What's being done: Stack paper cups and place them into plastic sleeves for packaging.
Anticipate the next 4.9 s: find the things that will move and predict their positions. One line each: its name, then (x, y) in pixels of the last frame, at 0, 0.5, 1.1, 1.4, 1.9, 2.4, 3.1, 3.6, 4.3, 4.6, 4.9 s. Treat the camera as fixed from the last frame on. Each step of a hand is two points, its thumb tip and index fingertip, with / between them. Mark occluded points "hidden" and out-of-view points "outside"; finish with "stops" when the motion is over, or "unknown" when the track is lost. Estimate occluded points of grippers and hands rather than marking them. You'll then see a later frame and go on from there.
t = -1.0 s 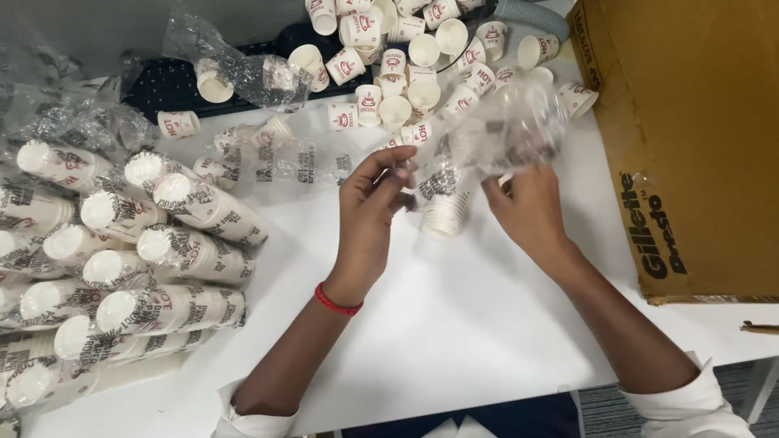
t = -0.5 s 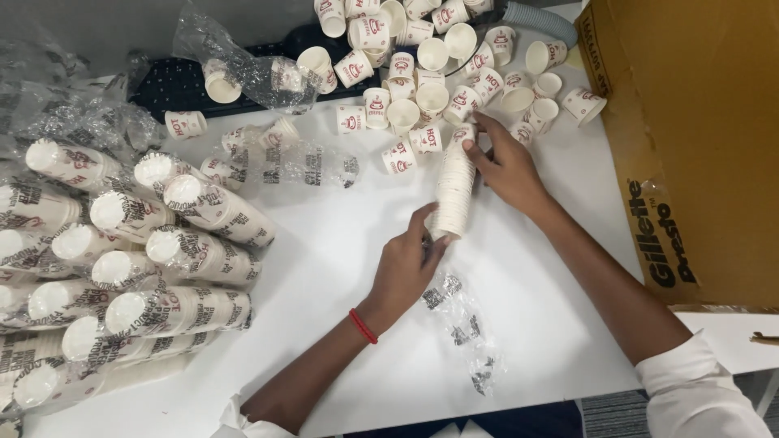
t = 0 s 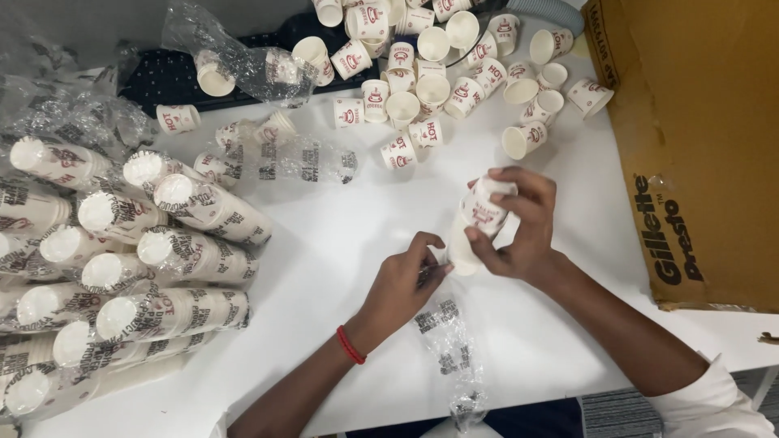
stack of white paper cups: (480, 223) (466, 233) (466, 233) (466, 233) (466, 233) (466, 233) (466, 233) (466, 233) (466, 233) (466, 233) (457, 240)
clear printed plastic sleeve: (450, 350) (432, 362) (555, 383) (534, 381) (497, 383) (490, 381) (496, 395) (453, 381) (417, 318) (498, 195) (467, 225)
left hand: (451, 271)/(439, 246) (404, 283)/(403, 285) (472, 344)/(470, 342) (461, 325)/(455, 319) (465, 328)/(469, 314) (460, 340)/(460, 327) (459, 348)/(463, 343) (467, 347)/(464, 327) (464, 257)/(462, 213) (449, 240)/(456, 202) (424, 266)/(439, 236)
right hand: (467, 220)/(496, 192) (476, 269)/(516, 223) (489, 330)/(463, 291) (498, 303)/(495, 300) (499, 318)/(497, 302) (502, 313)/(494, 303) (498, 327)/(494, 325) (526, 350)/(525, 341) (520, 250)/(510, 215) (504, 232)/(489, 209) (479, 255)/(466, 240)

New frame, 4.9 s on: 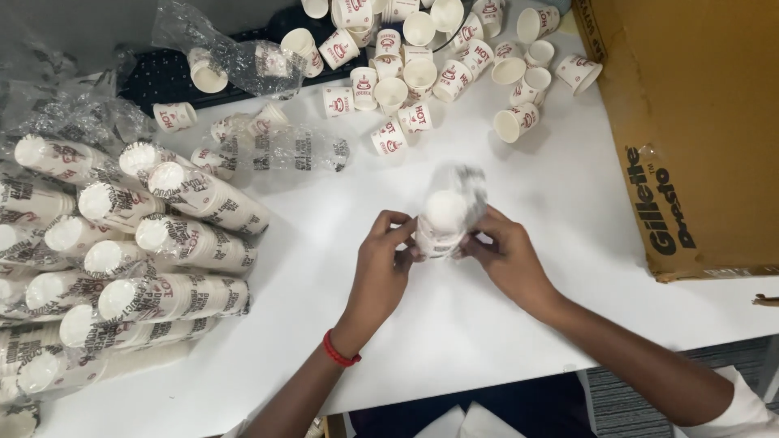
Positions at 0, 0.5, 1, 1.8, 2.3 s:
stack of white paper cups: (442, 225) (422, 238) (441, 268) (446, 255) (430, 254)
clear printed plastic sleeve: (450, 211) (413, 226) (438, 262) (448, 250) (431, 256)
left hand: (410, 252)/(424, 222) (435, 274)/(428, 245) (476, 337)/(453, 319) (442, 319)/(423, 336) (405, 302)/(398, 287)
right hand: (463, 239)/(451, 225) (457, 270)/(452, 236) (484, 308)/(491, 302) (475, 309)/(490, 314) (432, 343)/(446, 343)

